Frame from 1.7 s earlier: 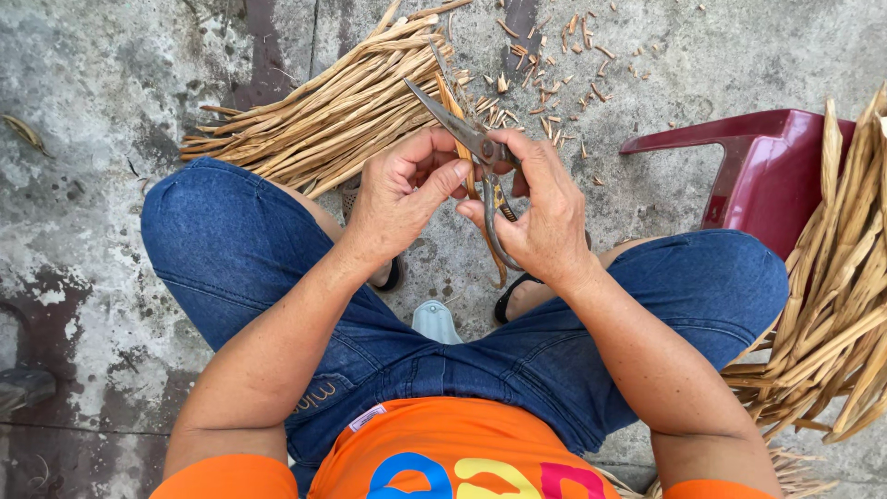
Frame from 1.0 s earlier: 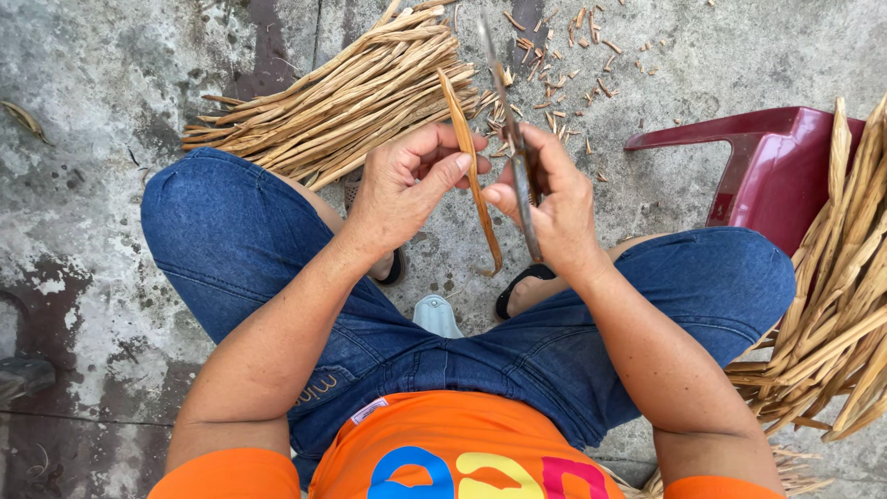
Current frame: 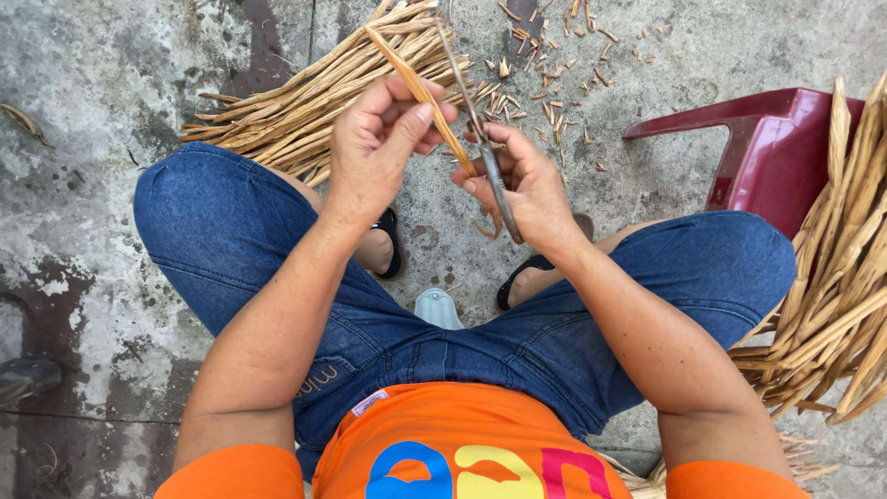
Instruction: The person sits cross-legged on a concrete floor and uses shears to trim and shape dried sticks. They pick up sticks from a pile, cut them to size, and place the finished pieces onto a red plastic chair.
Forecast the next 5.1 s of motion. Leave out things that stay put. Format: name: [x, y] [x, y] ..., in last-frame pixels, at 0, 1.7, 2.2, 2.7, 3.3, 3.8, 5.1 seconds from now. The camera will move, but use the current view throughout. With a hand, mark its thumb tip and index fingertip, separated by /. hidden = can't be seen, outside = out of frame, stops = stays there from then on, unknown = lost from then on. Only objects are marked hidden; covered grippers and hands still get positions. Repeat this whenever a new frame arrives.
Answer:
metal shears: [482, 143] hidden [605, 86] [607, 83] [694, 33] [575, 72] [534, 107]
long dried stalk: hidden hidden hidden [431, 102] [546, 107] [532, 135] [515, 138]
left hand: [427, 107]/[436, 90] [387, 48]/[391, 55] [397, 113]/[396, 106] [415, 121]/[409, 115] [528, 135]/[539, 132] [529, 114]/[525, 80] [490, 81]/[490, 84]
right hand: [469, 184]/[478, 129] [752, 92]/[759, 102] [607, 126]/[627, 81] [615, 125]/[627, 76] [652, 52]/[684, 13] [523, 122]/[563, 63] [494, 163]/[547, 83]

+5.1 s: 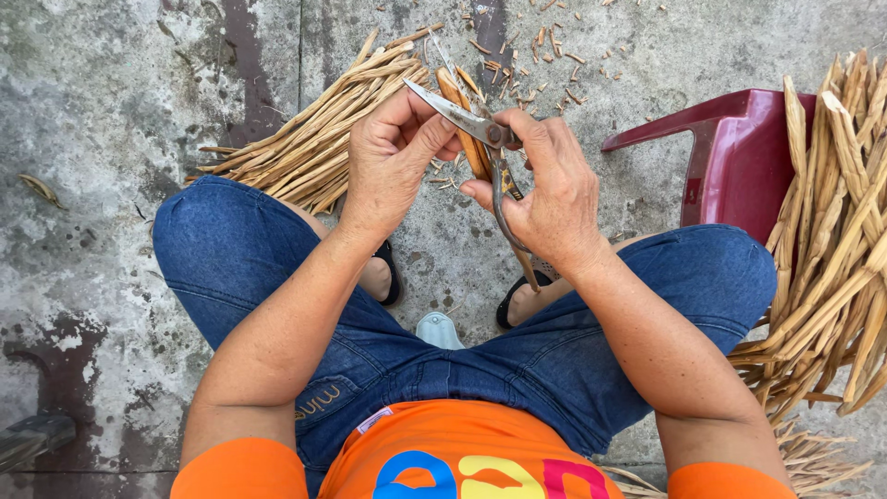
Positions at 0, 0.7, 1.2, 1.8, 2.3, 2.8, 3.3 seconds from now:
left hand: [451, 118]/[452, 120] [446, 120]/[450, 116] [439, 113]/[444, 102] [445, 119]/[450, 115] [443, 117]/[448, 106] [443, 125]/[449, 117] [446, 130]/[450, 121]
right hand: [464, 191]/[501, 115] [458, 196]/[498, 127] [462, 198]/[502, 121] [458, 201]/[500, 129] [460, 196]/[498, 130] [457, 199]/[494, 133] [464, 195]/[492, 135]

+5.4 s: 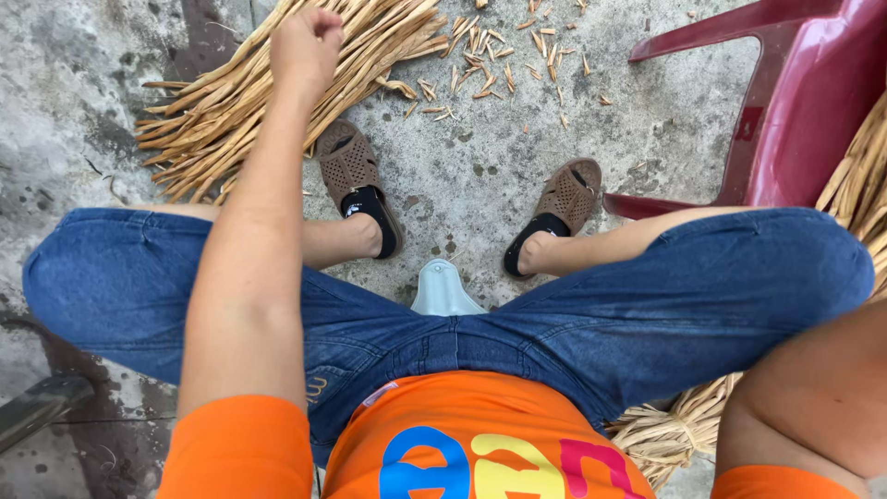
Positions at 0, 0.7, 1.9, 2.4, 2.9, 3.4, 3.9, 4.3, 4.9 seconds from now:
metal shears: hidden [613, 17] [605, 19] [558, 36] [582, 25] [567, 36] [532, 84] [518, 95] [515, 101]
slender brown dried stalk: hidden hidden [490, 161] [506, 189] [517, 145] [500, 150] [485, 150] [490, 157] [491, 159]
tapered golden dried stalk: hidden hidden [504, 113] [485, 138] [466, 93] [445, 117] [420, 116] [426, 116] [431, 118]
left hand: [343, 24]/[346, 22] [382, 34]/[370, 19] [505, 148]/[495, 129] [506, 126]/[503, 121] [488, 88]/[494, 87] [494, 88]/[490, 78] [461, 62]/[462, 54] [470, 71]/[469, 67] [476, 78]/[471, 70]
right hand: [785, 59]/outside [597, 69]/[626, 7] [531, 71]/outside [517, 88]/[534, 24] [525, 88]/[550, 18] [513, 96]/[535, 31] [489, 143]/[536, 60] [479, 159]/[532, 79] [477, 166]/[527, 93]

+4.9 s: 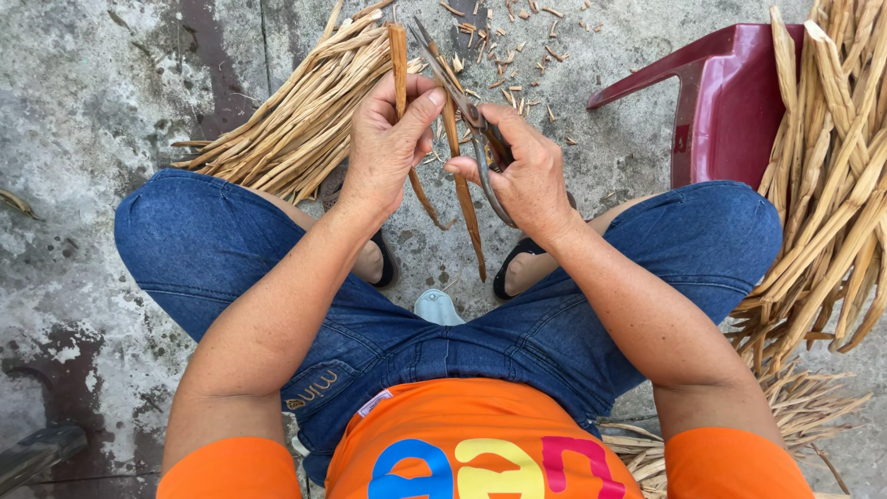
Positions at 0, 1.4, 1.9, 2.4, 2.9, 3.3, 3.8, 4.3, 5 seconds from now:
metal shears: [473, 115] [471, 106] [512, 91] [504, 108] [488, 122] [478, 112] [488, 117] [479, 118] [476, 125]
slender brown dried stalk: [457, 164] [437, 94] [461, 185] [381, 139] [396, 156] [398, 161] stops
tapered golden dried stalk: [405, 132] [406, 91] [448, 87] [462, 124] [443, 121] [434, 131] [442, 135] [455, 127] [451, 134]
left hand: [438, 97]/[435, 93] [438, 77]/[451, 63] [436, 75]/[426, 5] [372, 31]/[378, 29] [421, 64]/[430, 48] [420, 73]/[431, 61] [433, 86]/[436, 73] [436, 97]/[440, 92] [435, 100]/[428, 104]
right hand: [446, 170]/[482, 109] [439, 149]/[461, 93] [473, 131]/[492, 90] [470, 152]/[482, 112] [457, 153]/[477, 103] [447, 161]/[481, 95] [451, 156]/[476, 98] [443, 170]/[485, 99] [439, 178]/[477, 109]

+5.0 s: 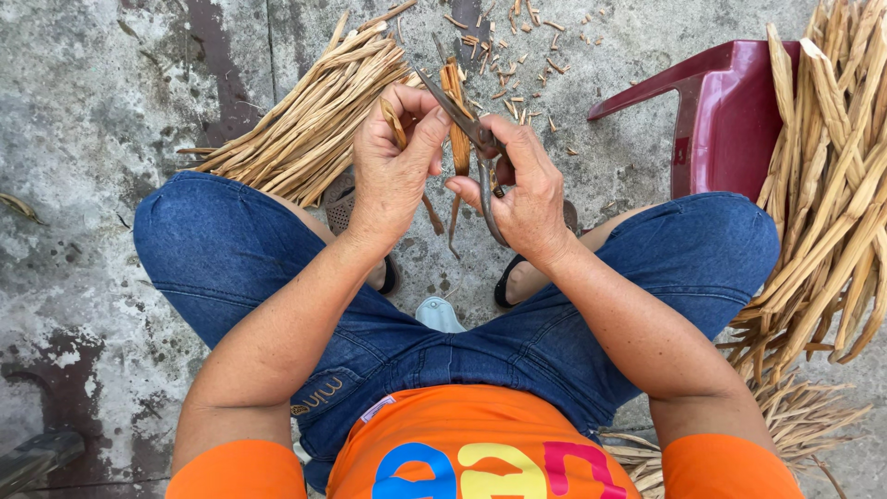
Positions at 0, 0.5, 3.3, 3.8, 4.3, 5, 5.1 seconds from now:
metal shears: [484, 137] [488, 143] hidden hidden [536, 108] [529, 99] [528, 99]
left hand: [445, 113]/[438, 117] [459, 120]/[454, 123] [360, 30]/[360, 20] [360, 91]/[363, 90] [372, 120]/[361, 104] [375, 98]/[363, 101] [375, 97]/[363, 100]

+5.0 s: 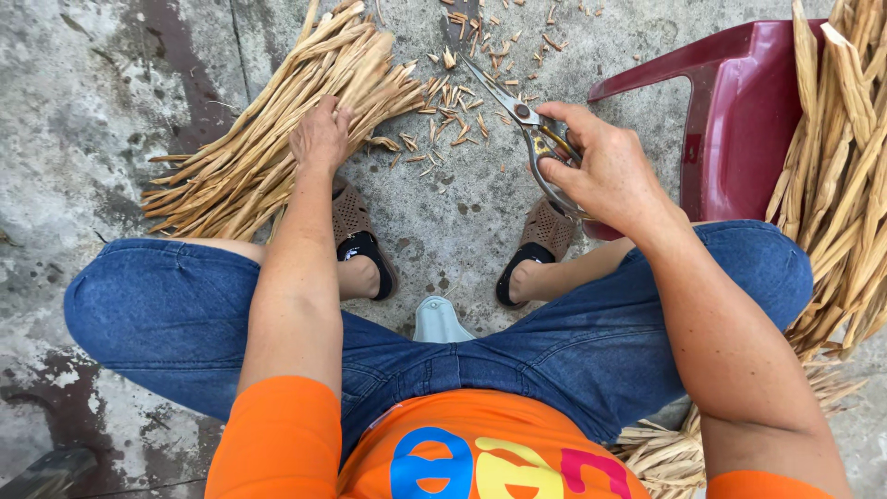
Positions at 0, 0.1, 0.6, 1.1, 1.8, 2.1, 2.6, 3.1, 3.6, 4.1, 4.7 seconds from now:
metal shears: [525, 115] [524, 113] [550, 74] [565, 62] [541, 100] [524, 146] [522, 149] [511, 154] [505, 154] [507, 146] [503, 147]
thick bent brown dried stalk: hidden hidden [424, 110] [474, 158] [481, 184] [471, 176] [464, 178] [460, 185] [460, 179] [459, 161] [476, 166]
pair of pale dried stalks: hidden hidden [416, 74] [431, 123] [430, 138] [415, 134] [414, 136] [407, 138] [403, 135] [387, 129] [404, 137]
left hand: [353, 102]/[341, 104] [353, 102]/[340, 105] [427, 76]/[425, 89] [448, 135]/[454, 126] [483, 143]/[487, 130] [467, 132]/[465, 110] [457, 126]/[457, 108] [460, 141]/[451, 92] [456, 130]/[453, 104] [434, 107]/[436, 94] [454, 124]/[453, 118]
right hand: [545, 163]/[543, 105] [544, 163]/[543, 108] [518, 112]/[542, 63] [530, 104]/[543, 61] [521, 136]/[532, 74] [506, 198]/[518, 126] [500, 201]/[515, 126] [488, 210]/[508, 136] [477, 206]/[508, 138] [473, 207]/[519, 127] [478, 201]/[523, 129]

